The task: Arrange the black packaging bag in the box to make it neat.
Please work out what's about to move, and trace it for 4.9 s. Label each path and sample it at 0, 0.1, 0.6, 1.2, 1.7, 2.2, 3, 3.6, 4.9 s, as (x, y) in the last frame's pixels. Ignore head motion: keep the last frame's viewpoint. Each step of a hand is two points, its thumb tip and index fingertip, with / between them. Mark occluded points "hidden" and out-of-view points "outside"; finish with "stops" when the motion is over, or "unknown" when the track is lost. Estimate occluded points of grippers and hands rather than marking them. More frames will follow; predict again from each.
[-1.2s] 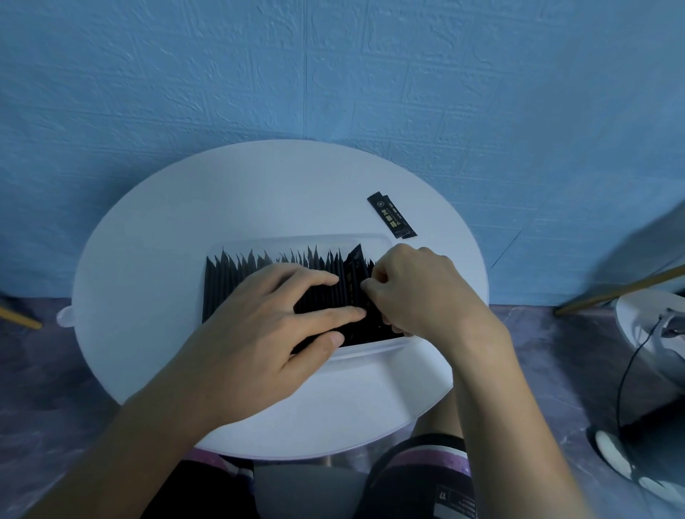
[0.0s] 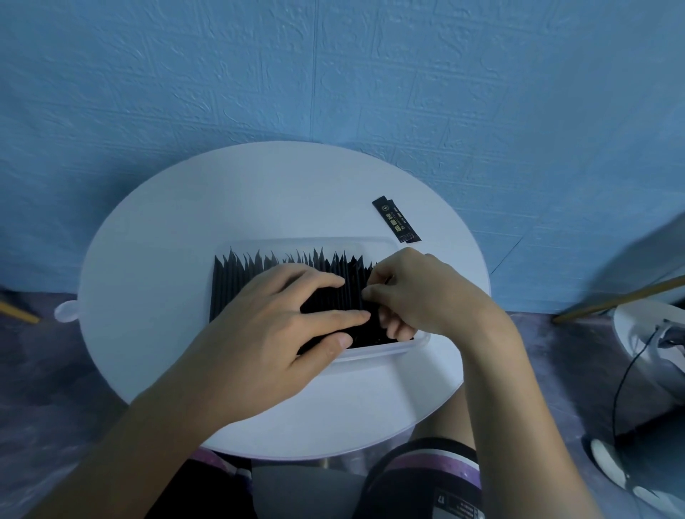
pair of black sachets with gold print: (396, 219) (396, 219) (396, 219) (392, 218) (397, 233) (389, 277) (378, 292) stops
left hand: (339, 329)/(359, 311) (340, 330)/(360, 311) (343, 332)/(361, 314) (358, 335)/(367, 314) (360, 341)/(369, 315) (361, 343)/(369, 314) (358, 341)/(364, 311) (360, 337)/(365, 309) (367, 338)/(378, 310)
right hand: (371, 290)/(372, 306) (377, 292)/(375, 310) (374, 292)/(373, 305) (397, 215)/(397, 217) (398, 236)/(397, 238) (387, 277)/(386, 265) (384, 280)/(369, 269) (380, 290)/(370, 275) (390, 289)/(373, 263)

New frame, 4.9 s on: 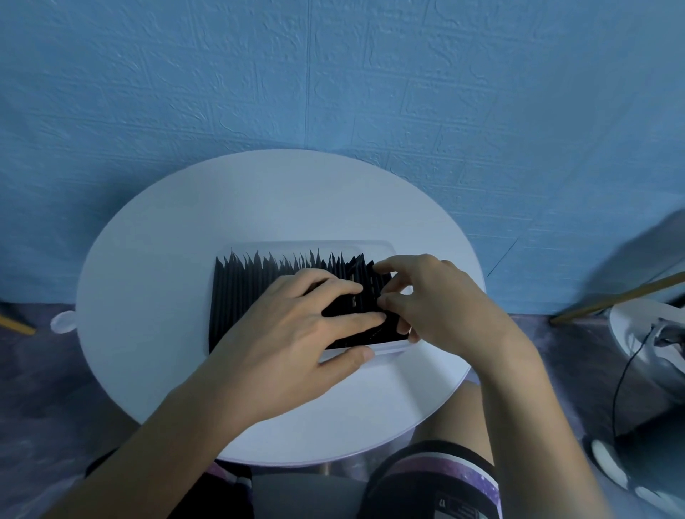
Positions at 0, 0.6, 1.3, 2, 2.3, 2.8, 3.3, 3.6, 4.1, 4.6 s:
clear plastic box of black sachets: (314, 301) (314, 301) (314, 301) (314, 301) (314, 301) (309, 283) (302, 257) (303, 255) (302, 227) (305, 179)
left hand: (364, 342)/(374, 314) (363, 342)/(370, 318) (364, 346)/(368, 314) (328, 345)/(308, 288) (321, 341)/(296, 276) (306, 328)/(282, 276) (296, 294)/(281, 254) (296, 296)/(276, 247) (284, 251)/(250, 209) (286, 215)/(245, 178)
right hand: (386, 293)/(369, 267) (382, 280)/(372, 263) (374, 272)/(363, 250) (374, 283)/(368, 270) (373, 285)/(372, 278) (316, 335)/(354, 270) (313, 301)/(339, 240) (317, 300)/(342, 234) (324, 257)/(366, 209) (323, 217)/(360, 177)

